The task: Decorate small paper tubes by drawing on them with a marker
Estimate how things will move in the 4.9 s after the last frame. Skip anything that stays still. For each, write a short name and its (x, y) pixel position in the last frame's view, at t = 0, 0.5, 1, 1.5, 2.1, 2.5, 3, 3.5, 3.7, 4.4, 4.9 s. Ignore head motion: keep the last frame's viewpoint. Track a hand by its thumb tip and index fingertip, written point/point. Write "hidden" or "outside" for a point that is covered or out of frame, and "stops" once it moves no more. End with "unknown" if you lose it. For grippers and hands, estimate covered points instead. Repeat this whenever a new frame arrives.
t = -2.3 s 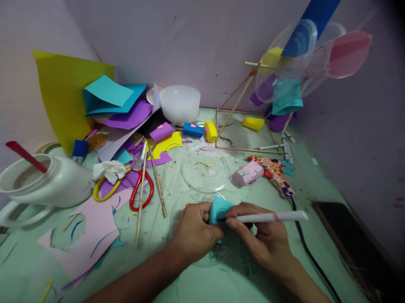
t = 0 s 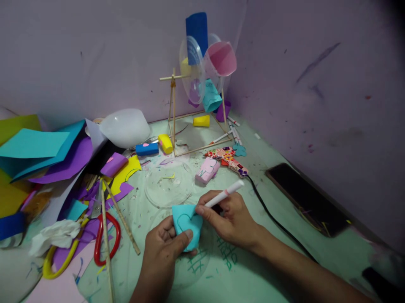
white marker with green tip: (220, 196) (223, 195) (224, 195) (231, 196) (227, 200) (226, 201) (224, 202) (224, 206) (226, 207) (221, 216) (226, 204)
left hand: (196, 229)/(192, 217) (193, 226)/(189, 214) (191, 224)/(186, 215) (190, 226)/(182, 213) (188, 225)/(183, 212) stops
right hand: (198, 207)/(196, 211) (200, 204)/(198, 209) (200, 204)/(199, 208) (204, 202)/(201, 206) (200, 207)/(198, 208) (200, 207)/(198, 209) (199, 210)/(196, 212) (198, 215)/(195, 216) (200, 217)/(198, 220) (194, 228)/(192, 234) (200, 215)/(198, 218)

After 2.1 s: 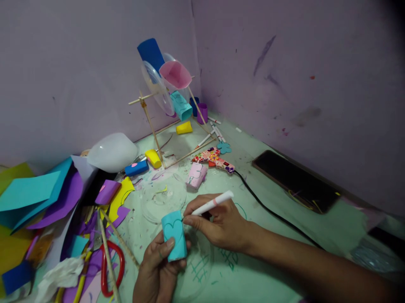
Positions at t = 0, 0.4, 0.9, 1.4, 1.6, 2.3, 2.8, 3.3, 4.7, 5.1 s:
white marker with green tip: (209, 205) (209, 206) (208, 207) (208, 211) (209, 212) (205, 222) (209, 209) (220, 210) (207, 229) (203, 238)
teal paper tube with yellow heart: (175, 236) (174, 236) (174, 236) (174, 236) (174, 235) (175, 238) (175, 237) (171, 235) (174, 245) (176, 249)
left hand: (180, 238)/(177, 225) (180, 240)/(177, 226) (179, 239)/(178, 225) (179, 240)/(178, 227) (179, 239)/(178, 226) (179, 239)/(180, 228) (179, 239)/(179, 226) (176, 237)/(175, 227) (178, 242)/(174, 247) (178, 244)/(173, 253)
right hand: (184, 218)/(183, 220) (185, 219)/(184, 221) (185, 222)/(183, 224) (184, 227)/(183, 228) (185, 229)/(184, 232) (181, 241)/(181, 246) (186, 226)/(186, 229) (190, 214)/(185, 214) (181, 246)/(180, 253) (178, 256)/(177, 258)

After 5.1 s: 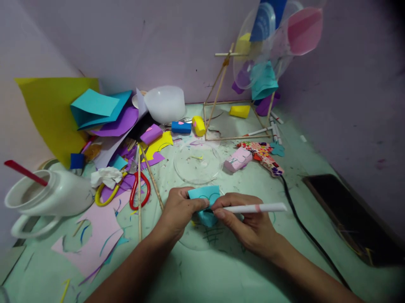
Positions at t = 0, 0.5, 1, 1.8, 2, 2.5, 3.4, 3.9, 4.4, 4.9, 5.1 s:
white marker with green tip: (247, 209) (245, 206) (247, 204) (248, 205) (253, 202) (251, 200) (249, 197) (248, 201) (254, 194) (253, 199) (250, 203)
right hand: (215, 210)/(211, 212) (215, 209)/(212, 214) (217, 208)/(216, 215) (218, 209)/(217, 218) (223, 205)/(222, 215) (223, 203)/(221, 212) (224, 201)/(221, 209) (221, 205)/(218, 212) (228, 195)/(225, 204) (223, 203)/(222, 213) (221, 207)/(219, 216)

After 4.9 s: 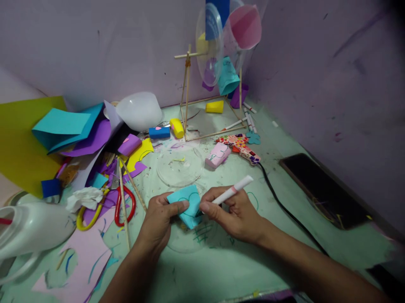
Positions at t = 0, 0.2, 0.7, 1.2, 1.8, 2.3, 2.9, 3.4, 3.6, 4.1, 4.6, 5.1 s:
white marker with green tip: (227, 194) (225, 199) (224, 202) (225, 200) (230, 196) (226, 199) (221, 197) (231, 188) (230, 186) (238, 185) (237, 192) (239, 194)
teal paper tube with yellow heart: (187, 205) (187, 207) (186, 207) (186, 207) (186, 207) (186, 207) (191, 208) (201, 201) (201, 197) stops
left hand: (191, 204)/(187, 205) (191, 205)/(187, 206) (191, 205)/(187, 207) (190, 205)/(186, 207) (191, 205)/(187, 206) (191, 205)/(187, 206) (194, 203)/(193, 202) (195, 201)/(190, 189) (196, 199)/(189, 190) (202, 206)/(206, 191) (193, 200)/(209, 199) (194, 201)/(206, 201)
right hand: (200, 204)/(202, 213) (197, 208)/(198, 217) (195, 211)/(197, 221) (196, 210)/(198, 220) (202, 205)/(203, 215) (199, 209)/(200, 218) (201, 197)/(197, 185) (210, 179)/(208, 172) (211, 179)/(207, 172) (214, 179)/(216, 169) (214, 181)/(212, 173) (217, 184)/(212, 178)

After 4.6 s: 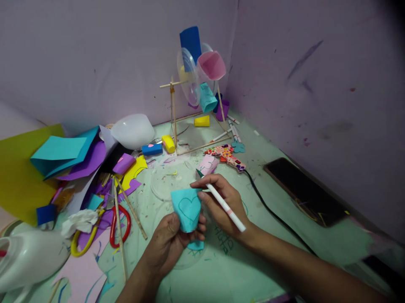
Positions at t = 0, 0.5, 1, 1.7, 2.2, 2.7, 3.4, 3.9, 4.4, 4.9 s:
white marker with green tip: (221, 201) (222, 203) (220, 205) (221, 208) (218, 216) (218, 225) (213, 231) (214, 221) (216, 217) (217, 210)
teal paper tube with yellow heart: (187, 209) (188, 208) (181, 206) (184, 212) (183, 213) (183, 231) (183, 216) (181, 209) (186, 210) (175, 205)
left hand: (182, 213)/(197, 210) (183, 214)/(196, 213) (177, 214)/(192, 211) (176, 213)/(191, 212) (178, 216)/(192, 210) (182, 237)/(194, 210) (188, 224)/(190, 204) (186, 218)/(188, 211) (188, 219)/(185, 207) (175, 210)/(169, 204)
right hand: (201, 193)/(198, 186) (202, 196)/(197, 191) (204, 195)/(195, 189) (200, 203)/(198, 200) (197, 208)/(196, 205) (194, 214)/(195, 214) (190, 218)/(192, 218) (194, 212)/(200, 208) (196, 209)/(204, 205) (198, 196)/(208, 194)

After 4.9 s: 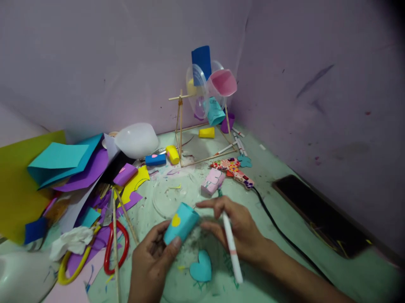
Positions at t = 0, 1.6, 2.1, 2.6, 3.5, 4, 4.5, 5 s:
white marker with green tip: (230, 237) (167, 152) (165, 173) (169, 209) (225, 200) (254, 204) (248, 231) (223, 236)
teal paper tube with yellow heart: (181, 226) (175, 228) (175, 228) (175, 228) (169, 227) (126, 188) stops
yellow paper tube with pink heart: (172, 154) (176, 162) (153, 197) (149, 228) (186, 245) (137, 223) (183, 232) (184, 230)
left hand: (182, 233)/(174, 223) (153, 231)/(154, 219) (142, 228)/(140, 216) (142, 232)/(153, 216) (180, 262)/(189, 232) (145, 236)/(146, 216) (180, 233)/(186, 226) (183, 232)/(184, 221)
right hand: (208, 217)/(219, 216) (162, 154)/(162, 149) (153, 185)/(153, 172) (149, 213)/(157, 200) (190, 186)/(201, 188) (227, 188)/(211, 192) (214, 221)/(215, 231) (199, 226)/(194, 209)

